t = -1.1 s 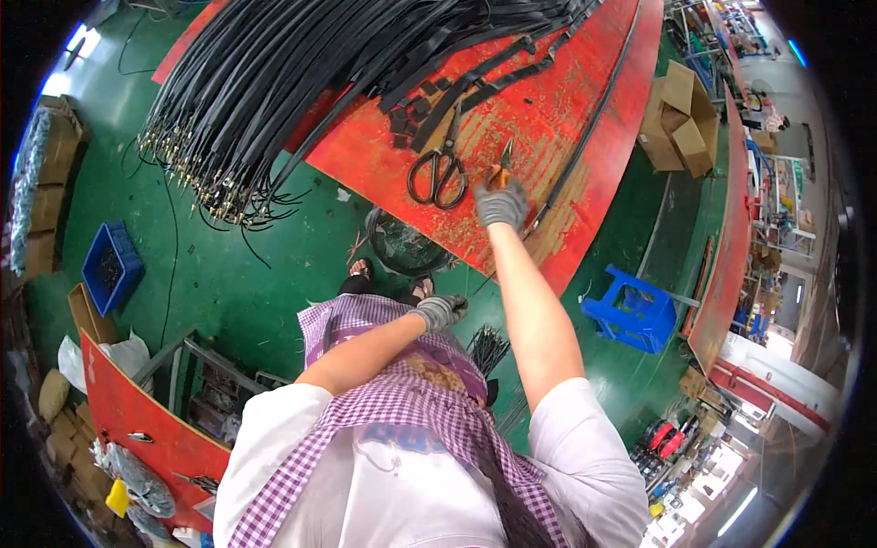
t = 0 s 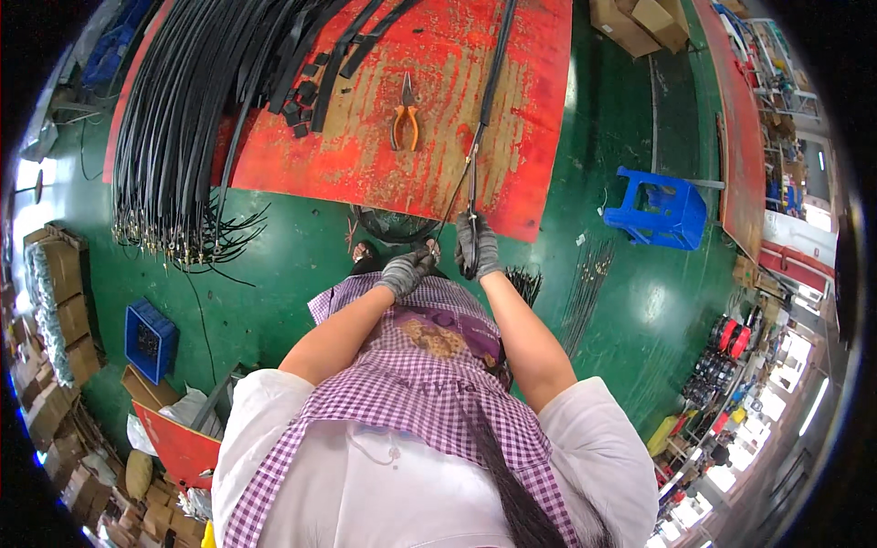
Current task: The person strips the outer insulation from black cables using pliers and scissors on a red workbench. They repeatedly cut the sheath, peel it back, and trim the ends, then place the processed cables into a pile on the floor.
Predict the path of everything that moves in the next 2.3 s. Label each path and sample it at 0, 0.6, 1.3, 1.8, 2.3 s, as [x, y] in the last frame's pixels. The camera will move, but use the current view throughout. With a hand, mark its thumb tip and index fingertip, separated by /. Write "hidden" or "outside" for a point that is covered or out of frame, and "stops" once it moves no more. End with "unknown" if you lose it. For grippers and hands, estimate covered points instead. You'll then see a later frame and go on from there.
black sheathed cable: [493, 79] [490, 96] [485, 104] [488, 101] [485, 71]
left hand: [431, 261]/[427, 255] [432, 266]/[433, 261] [451, 279]/[458, 276] [450, 274]/[458, 276] [440, 291]/[444, 282]

